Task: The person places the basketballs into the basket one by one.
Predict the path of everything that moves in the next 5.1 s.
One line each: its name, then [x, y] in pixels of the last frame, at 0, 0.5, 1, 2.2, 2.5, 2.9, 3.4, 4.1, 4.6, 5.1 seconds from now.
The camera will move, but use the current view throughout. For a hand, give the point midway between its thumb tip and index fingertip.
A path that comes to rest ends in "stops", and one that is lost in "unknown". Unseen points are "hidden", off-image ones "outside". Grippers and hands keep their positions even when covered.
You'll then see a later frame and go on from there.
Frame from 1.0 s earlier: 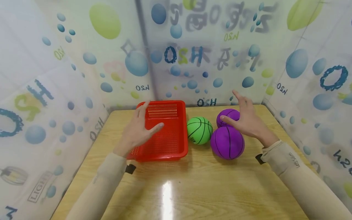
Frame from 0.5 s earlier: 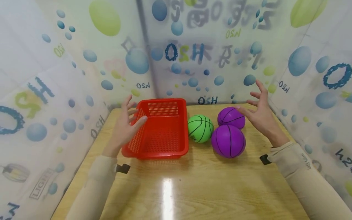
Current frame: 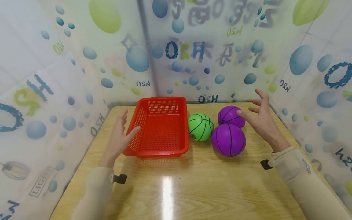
purple basketball: [228, 140] [228, 140] [228, 140] [229, 140] [231, 137] [233, 127] [224, 113] [199, 106] [182, 106] [174, 110]
left hand: [130, 118] [132, 133] stops

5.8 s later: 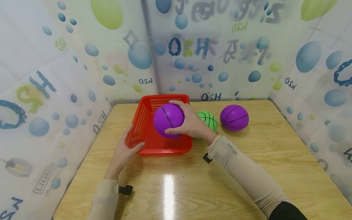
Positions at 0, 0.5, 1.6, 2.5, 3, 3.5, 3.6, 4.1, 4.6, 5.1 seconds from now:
purple basketball: [169, 121] [166, 124] [165, 119] [173, 128] stops
right hand: [164, 116] [162, 121] [168, 119] [187, 90] [219, 70] [237, 66] [238, 67] [238, 81] [237, 92] [235, 101]

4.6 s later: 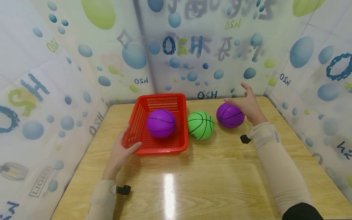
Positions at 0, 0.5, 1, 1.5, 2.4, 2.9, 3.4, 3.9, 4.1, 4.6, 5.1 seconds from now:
purple basketball: [230, 116] [230, 116] [230, 116] [230, 115] [223, 98] [207, 96] [186, 106] [172, 118] [169, 122] [162, 134] [162, 134]
right hand: [232, 90] [231, 99] [226, 108] [228, 107] [223, 90] [207, 88] [185, 98] [169, 112] [167, 115] [172, 111] [176, 107]

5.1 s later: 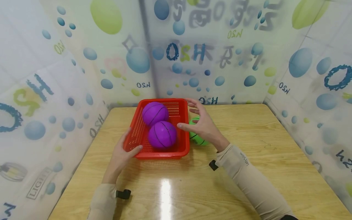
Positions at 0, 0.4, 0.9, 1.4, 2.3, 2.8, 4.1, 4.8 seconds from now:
green basketball: [199, 133] [199, 133] [199, 133] [199, 133] [201, 130] [200, 131] [196, 108] [181, 100]
right hand: [179, 111] [187, 101] [198, 93] [201, 104] [196, 123] [197, 124] [198, 101] [184, 93]

